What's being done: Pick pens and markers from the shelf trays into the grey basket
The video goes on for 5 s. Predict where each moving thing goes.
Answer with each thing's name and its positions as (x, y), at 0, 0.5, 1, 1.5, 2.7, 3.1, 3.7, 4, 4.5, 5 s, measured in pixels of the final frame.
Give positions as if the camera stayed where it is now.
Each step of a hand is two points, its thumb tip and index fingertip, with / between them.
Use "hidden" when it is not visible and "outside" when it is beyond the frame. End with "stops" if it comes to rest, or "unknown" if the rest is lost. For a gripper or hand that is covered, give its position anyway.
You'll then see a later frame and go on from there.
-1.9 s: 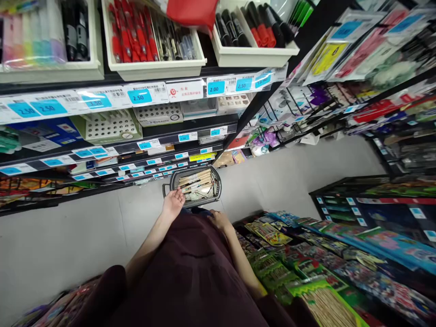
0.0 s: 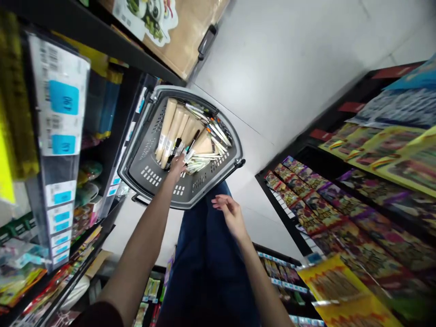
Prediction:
left hand: (183, 154)/(183, 155) (182, 153)/(179, 155) (190, 153)/(185, 152) (189, 151)/(188, 144) unknown
right hand: (220, 198)/(216, 197) (230, 200)/(224, 200) (222, 201)/(218, 201) (220, 201)/(217, 200) unknown

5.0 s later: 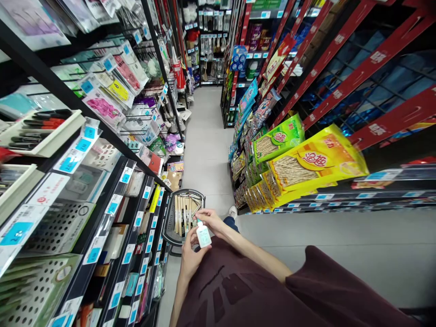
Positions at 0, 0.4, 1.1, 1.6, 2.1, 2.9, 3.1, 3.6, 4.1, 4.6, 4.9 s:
right hand: (196, 214)/(195, 215) (197, 215)/(196, 216) (194, 214)/(189, 218) (194, 227)/(189, 226) (197, 236)/(194, 232) (194, 246)/(192, 246) (193, 245)/(191, 247) (197, 222)/(192, 229) (197, 220)/(193, 225) (198, 219)/(195, 222) (199, 219)/(197, 222)

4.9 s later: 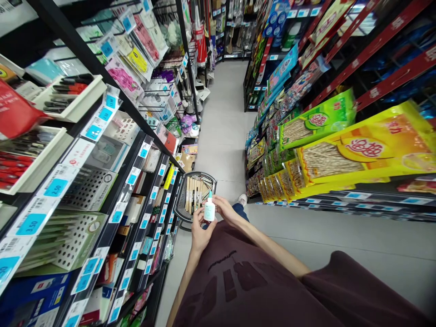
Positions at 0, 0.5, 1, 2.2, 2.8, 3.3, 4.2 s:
small white glue bottle with teal cap: (209, 210) (212, 213) (212, 214) (212, 214) (213, 215) (204, 220) (209, 218)
left hand: (216, 220)/(205, 208) (208, 217)/(214, 212) (215, 221)/(213, 214) (217, 223)/(212, 210) (216, 224)/(211, 229) (210, 222)/(205, 220) (214, 220)/(208, 215)
right hand: (212, 198)/(209, 201) (210, 201)/(208, 205) (211, 202)/(207, 206) (210, 202)/(208, 206) (209, 203)/(208, 207) (202, 213)/(202, 217) (207, 208)/(209, 213)

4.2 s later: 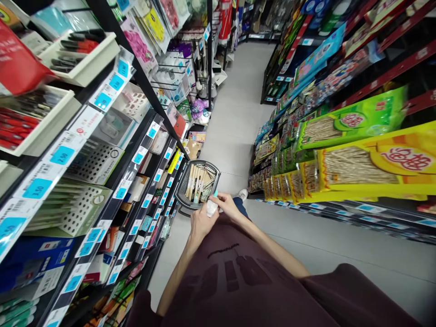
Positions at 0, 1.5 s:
small white glue bottle with teal cap: (212, 207) (215, 198)
left hand: (215, 210)/(210, 204) (219, 203)/(216, 195)
right hand: (211, 197)/(212, 203) (218, 198)/(222, 203)

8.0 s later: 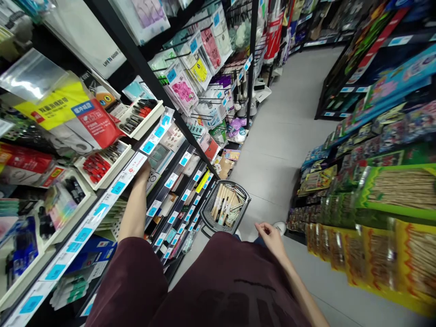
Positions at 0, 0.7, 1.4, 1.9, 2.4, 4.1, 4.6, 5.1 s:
black marker pen: hidden hidden hidden hidden (221, 201) (245, 231) (243, 223) (240, 211)
right hand: (255, 224)/(258, 233) (245, 239)/(247, 234) (248, 240)/(251, 242) (262, 243)/(265, 244) (269, 248)/(276, 241) (260, 226)/(260, 224) unknown

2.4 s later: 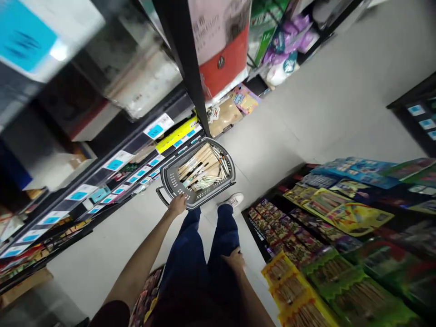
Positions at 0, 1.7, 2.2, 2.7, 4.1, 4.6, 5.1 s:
black marker pen: (192, 172) (204, 268) (206, 314) outside hidden hidden hidden

